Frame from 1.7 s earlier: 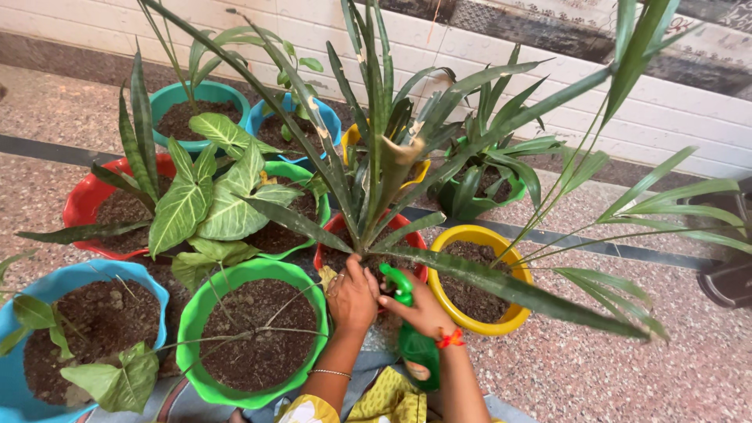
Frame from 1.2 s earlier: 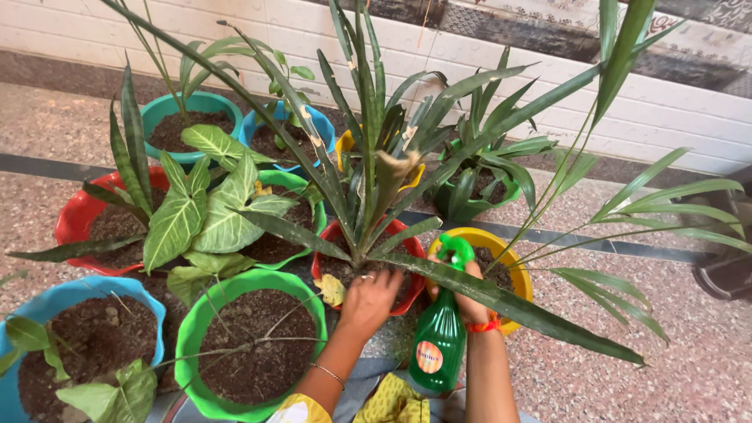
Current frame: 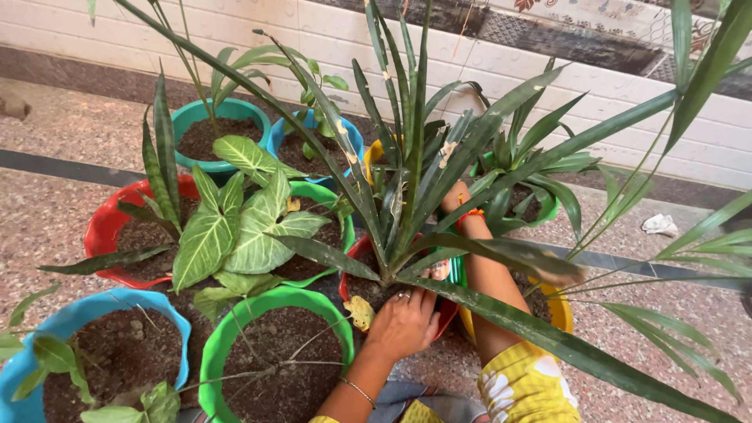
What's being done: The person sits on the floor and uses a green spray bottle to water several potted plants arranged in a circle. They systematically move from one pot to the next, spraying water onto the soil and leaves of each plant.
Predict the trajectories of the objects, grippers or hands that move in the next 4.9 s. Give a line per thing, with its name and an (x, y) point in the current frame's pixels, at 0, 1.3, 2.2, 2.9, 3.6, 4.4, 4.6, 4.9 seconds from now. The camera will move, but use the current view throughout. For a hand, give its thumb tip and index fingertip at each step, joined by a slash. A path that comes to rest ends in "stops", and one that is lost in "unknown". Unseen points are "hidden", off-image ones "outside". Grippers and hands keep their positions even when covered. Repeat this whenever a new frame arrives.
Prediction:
green spray bottle: (447, 261) (443, 263) (457, 267) (457, 266) (493, 267) (496, 242) stops
left hand: (434, 317)/(430, 276) (432, 315)/(424, 276) (431, 316)/(435, 276) (430, 316)/(435, 280) (431, 317)/(437, 278) (436, 316)/(442, 291) (436, 317)/(444, 288) (439, 320)/(447, 298)
right hand: (435, 182)/(435, 178) (436, 194)/(439, 195) (435, 194)/(438, 190) (428, 212)/(428, 209) (430, 205)/(433, 198) (512, 187)/(502, 195) (508, 188)/(500, 198) (503, 187)/(502, 200)

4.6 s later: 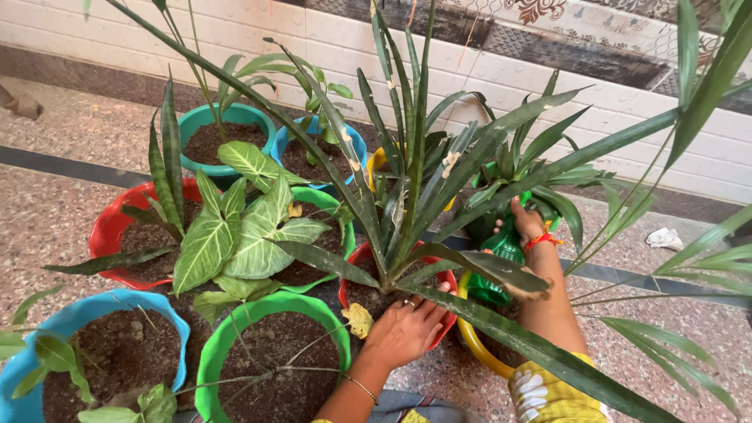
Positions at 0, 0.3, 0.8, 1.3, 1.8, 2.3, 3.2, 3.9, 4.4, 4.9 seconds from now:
green spray bottle: (502, 250) (498, 253) (497, 254) (500, 255) (501, 263) stops
left hand: (436, 326)/(446, 297) (440, 329)/(449, 307) (444, 328)/(448, 302) (491, 338)/(475, 326) (491, 314)/(484, 272) (493, 326)/(484, 274) (492, 321)/(487, 273) stops
right hand: (513, 196)/(504, 206) (507, 195)/(506, 208) (508, 195)/(505, 215) (512, 195)/(504, 214) (502, 202)/(501, 214) (499, 201)/(501, 207) (497, 199)/(502, 212) (497, 203)/(499, 221) stops

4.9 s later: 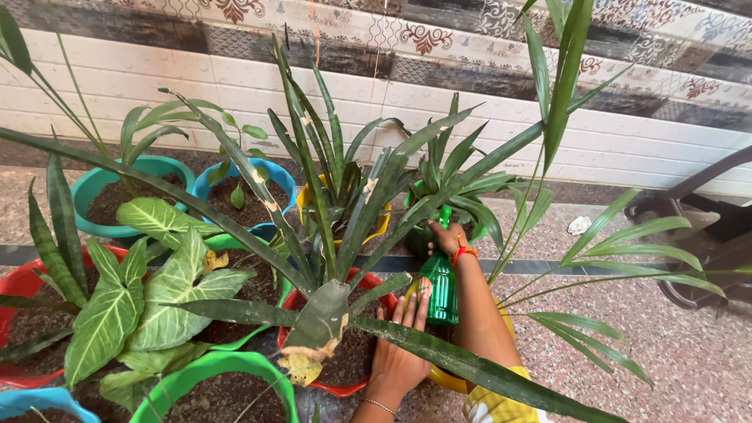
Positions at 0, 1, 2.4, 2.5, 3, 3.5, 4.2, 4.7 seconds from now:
green spray bottle: (439, 280) (429, 306) outside outside outside outside outside outside
left hand: (432, 339)/(420, 292) (420, 390)/(396, 328) outside/(213, 368) outside/(214, 374) (256, 418)/(257, 368) outside/(306, 375) (336, 411)/(310, 369) (336, 408)/(313, 366)
right hand: (430, 221)/(432, 231) (436, 233)/(431, 244) (212, 372)/(217, 359) (220, 383)/(222, 369) (256, 369)/(258, 368) (336, 370)/(330, 376) (335, 355)/(328, 364) (335, 354)/(329, 362)

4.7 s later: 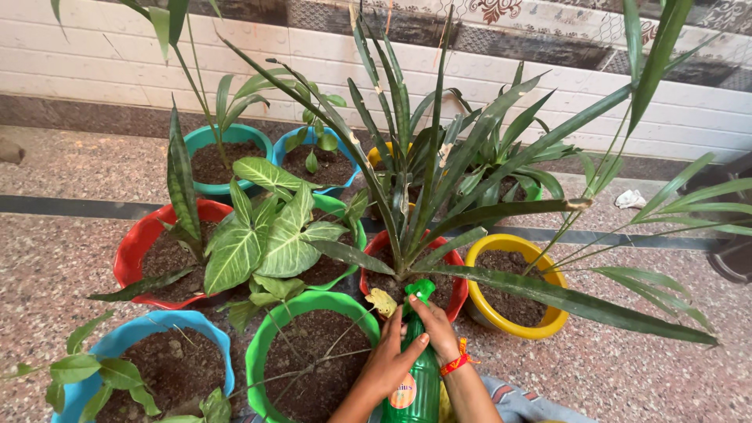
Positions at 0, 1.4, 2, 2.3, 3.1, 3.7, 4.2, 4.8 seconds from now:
green spray bottle: (415, 369) (416, 367) (418, 367) (418, 368) (416, 370) (371, 385) (316, 354) (333, 342)
left hand: (425, 338)/(396, 307) (429, 337)/(396, 306) (430, 336)/(398, 306) (430, 337)/(395, 306) (428, 340)/(395, 306) (384, 358)/(364, 302) (313, 302)/(311, 287) (333, 289)/(324, 279)
right hand: (415, 299)/(407, 307) (419, 297)/(408, 304) (419, 299)/(408, 304) (421, 298)/(411, 305) (419, 298)/(409, 305) (375, 319)/(370, 298) (322, 281)/(320, 274) (337, 268)/(323, 279)

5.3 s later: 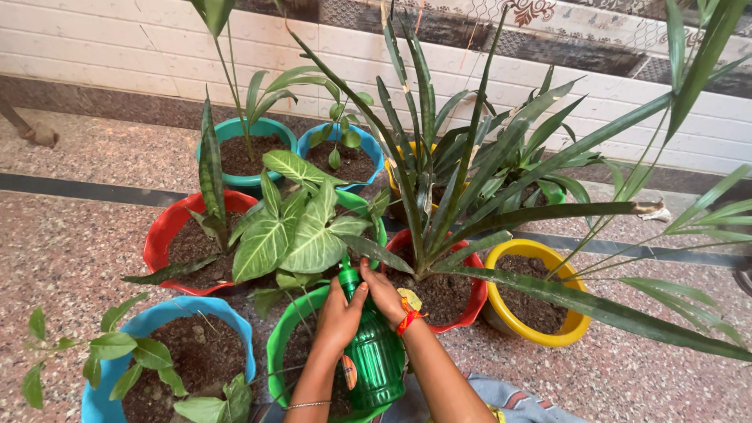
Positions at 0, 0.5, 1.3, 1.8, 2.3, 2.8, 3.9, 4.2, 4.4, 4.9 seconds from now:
green spray bottle: (368, 335) (371, 336) (371, 335) (372, 337) (389, 349) (418, 380) (386, 414) (386, 410) (385, 410) (402, 406)
left hand: (365, 285)/(350, 275) (364, 283)/(349, 278) (363, 282)/(354, 273) (365, 282)/(357, 274) (367, 287)/(359, 274) (382, 328)/(375, 312) (363, 363)/(355, 366) (356, 350)/(351, 360) (360, 349)/(352, 360) (361, 341)/(355, 354)
right hand: (366, 263)/(355, 271) (367, 263)/(355, 272) (368, 264)/(354, 272) (369, 264)/(353, 274) (362, 294)/(360, 278) (389, 344)/(381, 314) (364, 379)/(369, 358) (363, 366)/(357, 348) (362, 365)/(356, 352) (368, 359)/(362, 352)

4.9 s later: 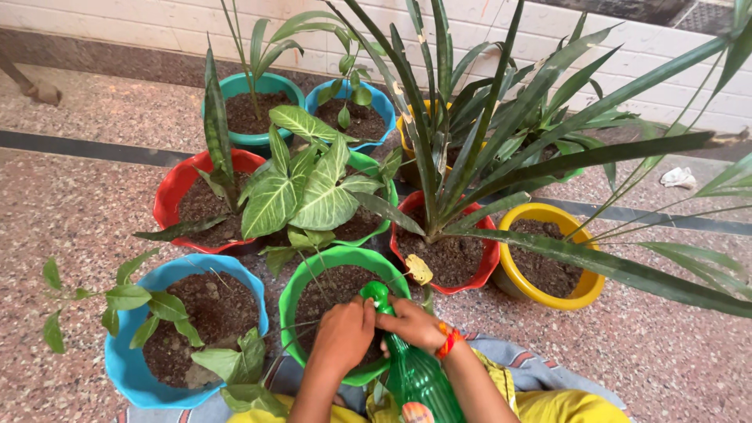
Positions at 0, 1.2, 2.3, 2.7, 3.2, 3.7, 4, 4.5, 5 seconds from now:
green spray bottle: (409, 364) (410, 369) (405, 367) (406, 367) (403, 366) (459, 337) (461, 329) (449, 324) (449, 327)
left hand: (370, 302)/(363, 314) (376, 300)/(369, 311) (376, 297)/(369, 308) (375, 297)/(368, 311) (383, 296)/(376, 302) (437, 321)/(428, 284) (440, 319)/(436, 292) (446, 328)/(436, 288) (446, 331)/(438, 289)
right hand: (376, 319)/(370, 313) (383, 307)/(375, 307) (382, 305)/(376, 304) (382, 304)/(376, 306) (389, 300)/(382, 302) (481, 261)/(464, 262) (475, 258)/(460, 257) (461, 260)/(451, 263) (456, 262)/(446, 270)

